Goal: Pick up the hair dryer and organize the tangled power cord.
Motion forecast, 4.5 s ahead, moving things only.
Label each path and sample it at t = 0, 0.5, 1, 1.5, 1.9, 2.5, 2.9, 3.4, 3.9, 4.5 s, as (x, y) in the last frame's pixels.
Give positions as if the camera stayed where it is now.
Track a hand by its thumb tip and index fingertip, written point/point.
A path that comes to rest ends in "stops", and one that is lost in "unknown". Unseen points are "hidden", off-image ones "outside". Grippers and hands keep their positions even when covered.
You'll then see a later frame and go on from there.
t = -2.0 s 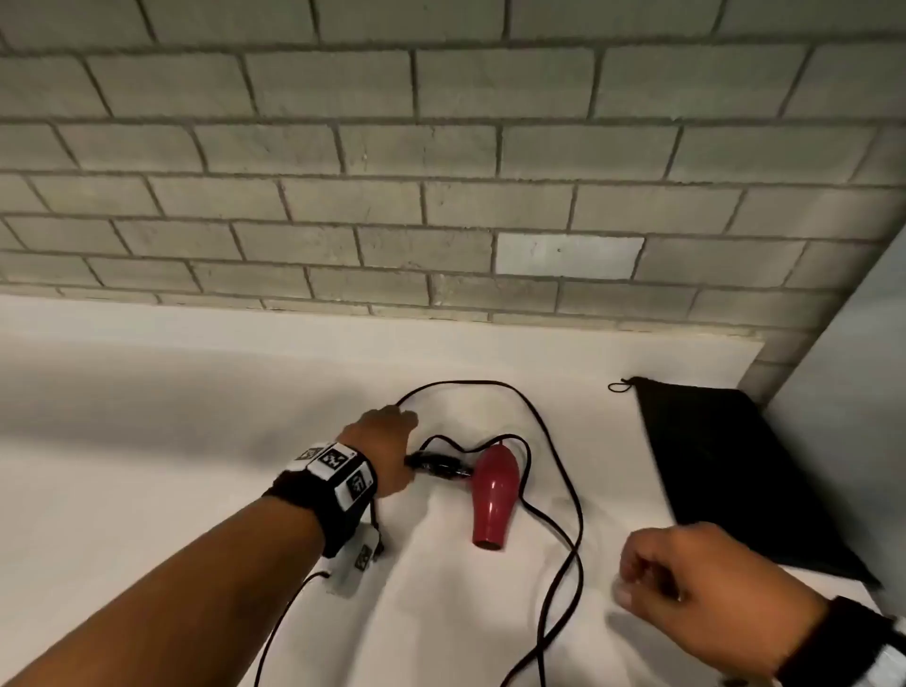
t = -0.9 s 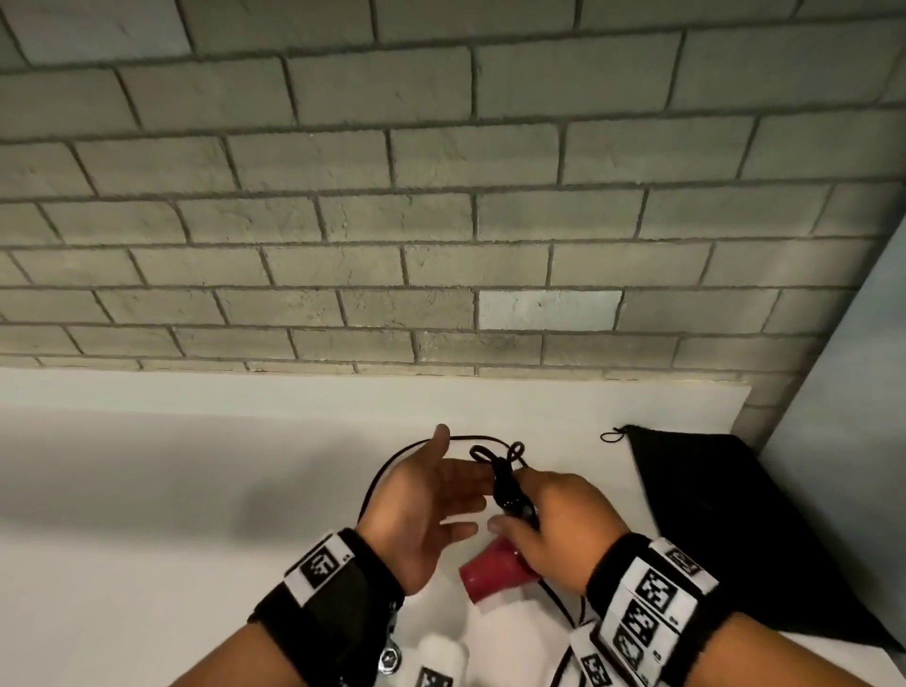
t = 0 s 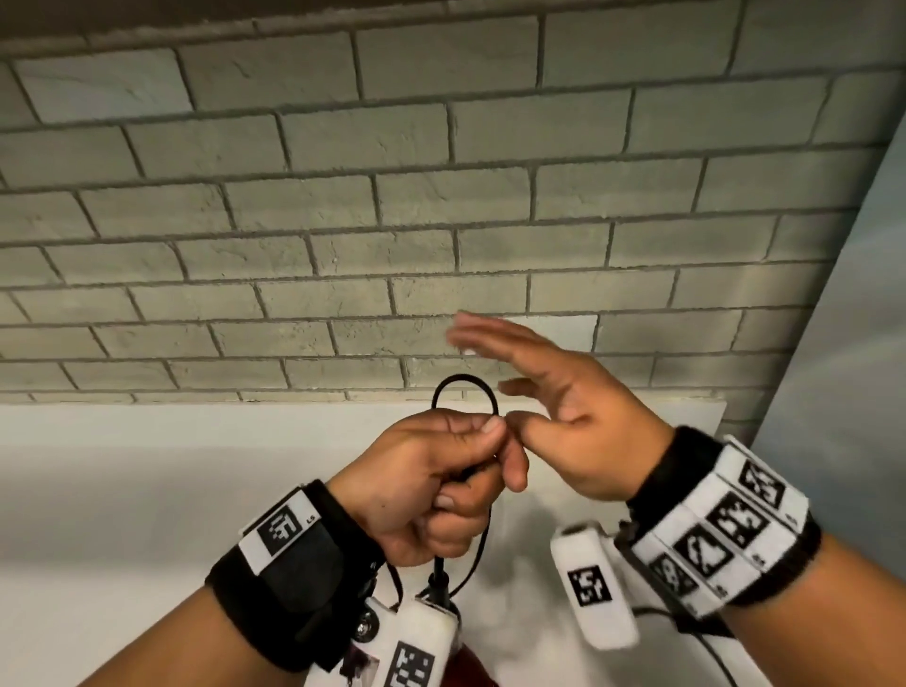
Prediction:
red hair dryer with black power cord: (467, 669) (489, 686) (454, 614) (473, 620) (478, 601) (493, 630) (457, 574) (475, 625) (480, 656) (423, 561)
left hand: (498, 417)/(511, 470) (474, 421)/(536, 500) (498, 399)/(528, 472) (457, 358)/(478, 434) (443, 368)/(490, 395) (468, 388)/(522, 376) (431, 381)/(458, 367) (492, 440)/(503, 505) (448, 388)/(532, 410) (460, 375)/(495, 370)
right hand: (509, 427)/(447, 360) (494, 382)/(492, 372) (487, 328)/(505, 319) (466, 355)/(441, 357) (481, 381)/(439, 380) (480, 450)/(461, 459) (479, 520)/(484, 535) (463, 475)/(505, 499) (485, 414)/(475, 443) (444, 469)/(483, 515)

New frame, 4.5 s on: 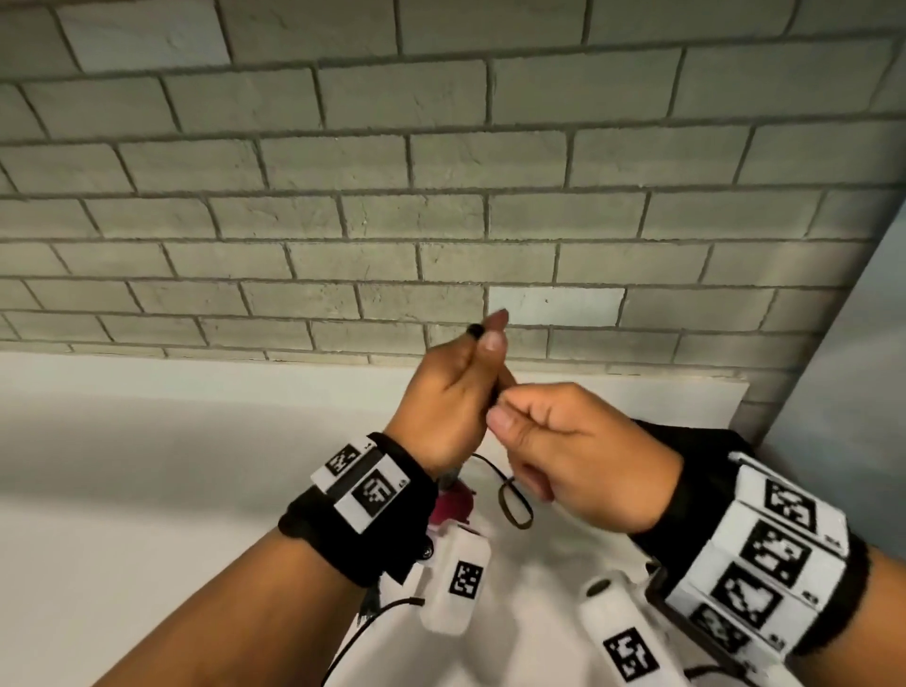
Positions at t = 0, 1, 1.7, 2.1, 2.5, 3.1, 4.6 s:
red hair dryer with black power cord: (453, 504) (477, 587) (417, 525) (325, 459) (494, 534) (525, 571) (532, 540)
left hand: (497, 330)/(529, 328) (495, 372)/(555, 423) (316, 237)/(396, 230) (216, 133)/(308, 133) (461, 287)/(522, 312) (508, 296)/(563, 330) (538, 313)/(597, 371)
right hand: (480, 416)/(517, 460) (485, 360)/(495, 401) (535, 426)/(564, 454) (545, 535)/(581, 542) (485, 281)/(441, 270) (544, 252)/(495, 363) (535, 307)/(571, 362)

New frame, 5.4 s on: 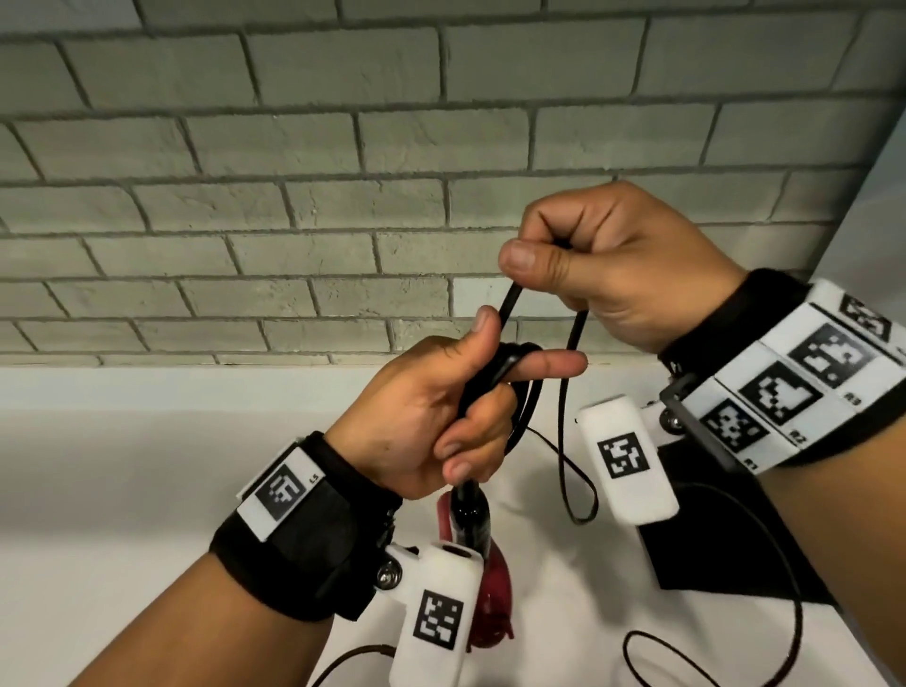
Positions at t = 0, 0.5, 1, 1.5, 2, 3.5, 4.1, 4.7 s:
red hair dryer with black power cord: (487, 574) (479, 577) (407, 505) (466, 530) (447, 495) (485, 560) (493, 561) (448, 525)
left hand: (494, 314)/(582, 372) (425, 282)/(492, 287) (486, 328)/(488, 430) (402, 261)/(479, 282) (458, 303)/(477, 347) (454, 298)/(462, 360) (429, 255)/(459, 347) (450, 274)/(476, 355)
right hand: (498, 248)/(540, 278) (468, 397)/(461, 410) (462, 327)/(487, 334) (453, 408)/(452, 427) (463, 400)/(476, 440) (435, 240)/(472, 291) (453, 244)/(471, 349) (439, 256)/(456, 329)

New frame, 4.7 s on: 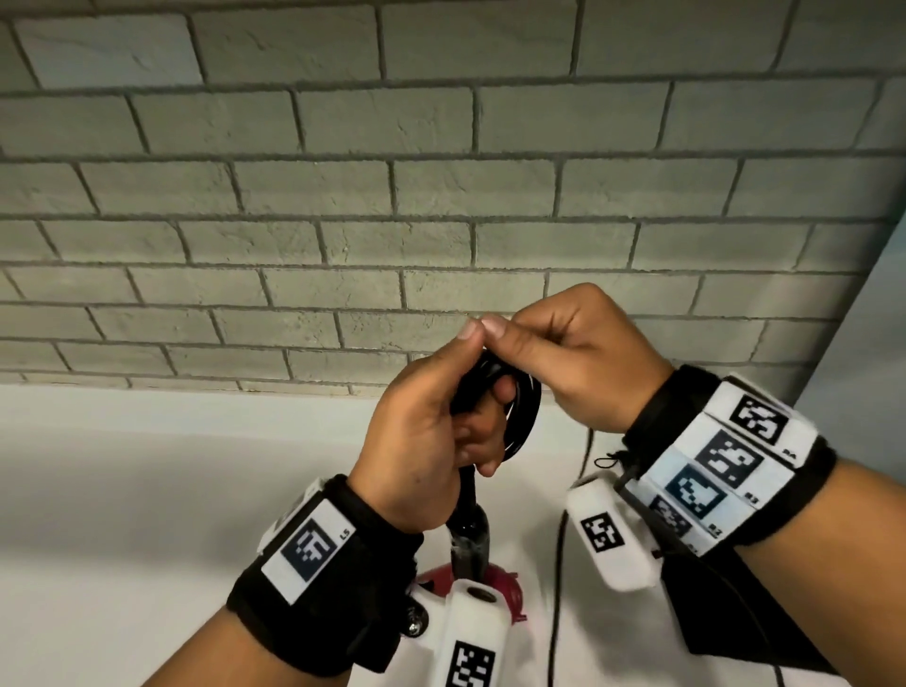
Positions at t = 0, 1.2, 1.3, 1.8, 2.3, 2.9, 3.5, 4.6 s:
red hair dryer with black power cord: (481, 581) (517, 580) (510, 559) (520, 591) (530, 590) (526, 569) (511, 546) (517, 570)
left hand: (488, 325)/(510, 404) (455, 319)/(477, 365) (452, 310)/(474, 356) (473, 314)/(494, 366) (474, 311)/(544, 363) (457, 283)/(516, 322) (393, 267)/(463, 282) (444, 297)/(507, 317)
right hand: (479, 309)/(490, 376) (549, 352)/(546, 392) (531, 378)/(521, 400) (558, 330)/(520, 397) (535, 289)/(525, 382) (542, 384)/(533, 423) (513, 383)/(521, 404) (546, 346)/(528, 353)

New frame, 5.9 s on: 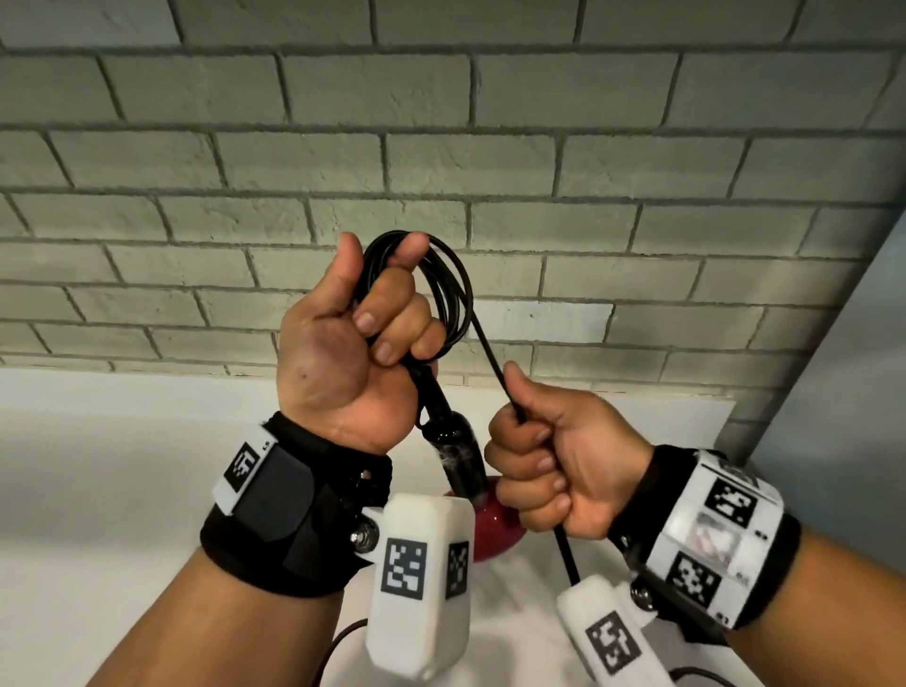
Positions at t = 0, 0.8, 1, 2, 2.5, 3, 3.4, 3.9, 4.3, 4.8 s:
red hair dryer with black power cord: (490, 521) (509, 557) (473, 534) (480, 510) (454, 504) (462, 568) (464, 606) (491, 621) (474, 585) (467, 531)
left hand: (357, 235)/(431, 246) (434, 279)/(505, 303) (449, 280)/(523, 309) (438, 266)/(491, 270) (511, 337)/(515, 411) (501, 383)/(493, 467) (508, 423)/(537, 471) (469, 353)/(495, 428) (485, 318)/(531, 387) (386, 263)/(460, 298)
right hand: (504, 360)/(549, 434) (528, 347)/(506, 378) (546, 294)/(489, 364) (493, 389)/(486, 420) (498, 390)/(528, 435) (479, 407)/(553, 438) (512, 414)/(530, 422) (480, 316)/(477, 387) (513, 316)/(532, 380) (506, 385)/(499, 409)

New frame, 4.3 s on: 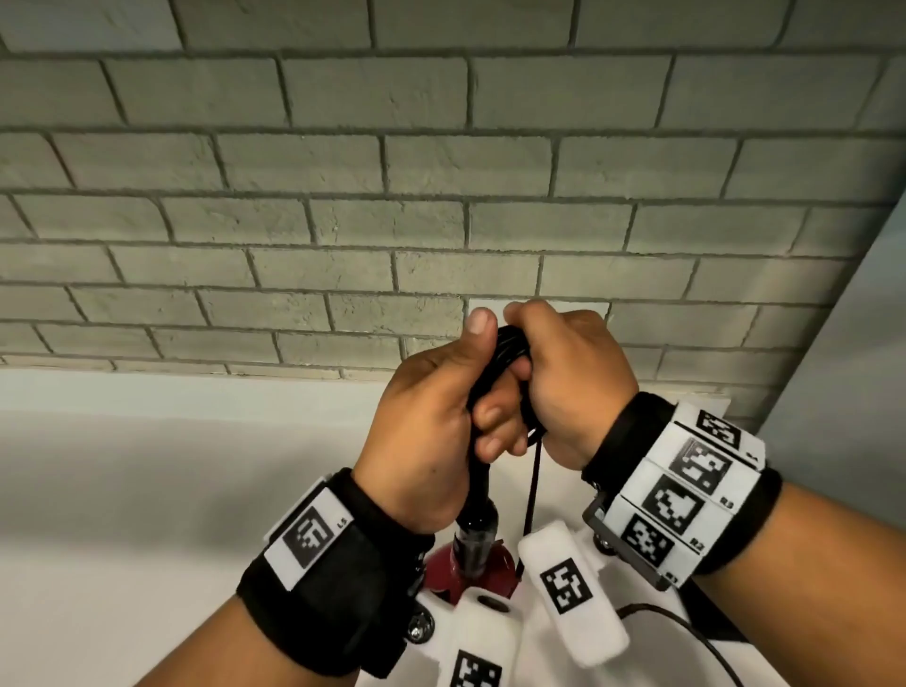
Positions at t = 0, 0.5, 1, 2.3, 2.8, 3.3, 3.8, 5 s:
red hair dryer with black power cord: (471, 571) (465, 521) (468, 509) (512, 575) (496, 545) (470, 521) (493, 516) (479, 498)
left hand: (481, 314)/(526, 380) (385, 261)/(457, 295) (487, 313)/(496, 307) (486, 305)/(512, 379) (493, 301)/(522, 337) (447, 287)/(461, 339) (483, 296)/(495, 343) (456, 294)/(473, 336)
right hand: (509, 312)/(528, 374) (503, 380)/(497, 404) (464, 430)/(470, 465) (512, 297)/(502, 340) (530, 264)/(522, 343) (533, 357)/(548, 383) (551, 324)/(558, 333) (562, 447)/(572, 462)

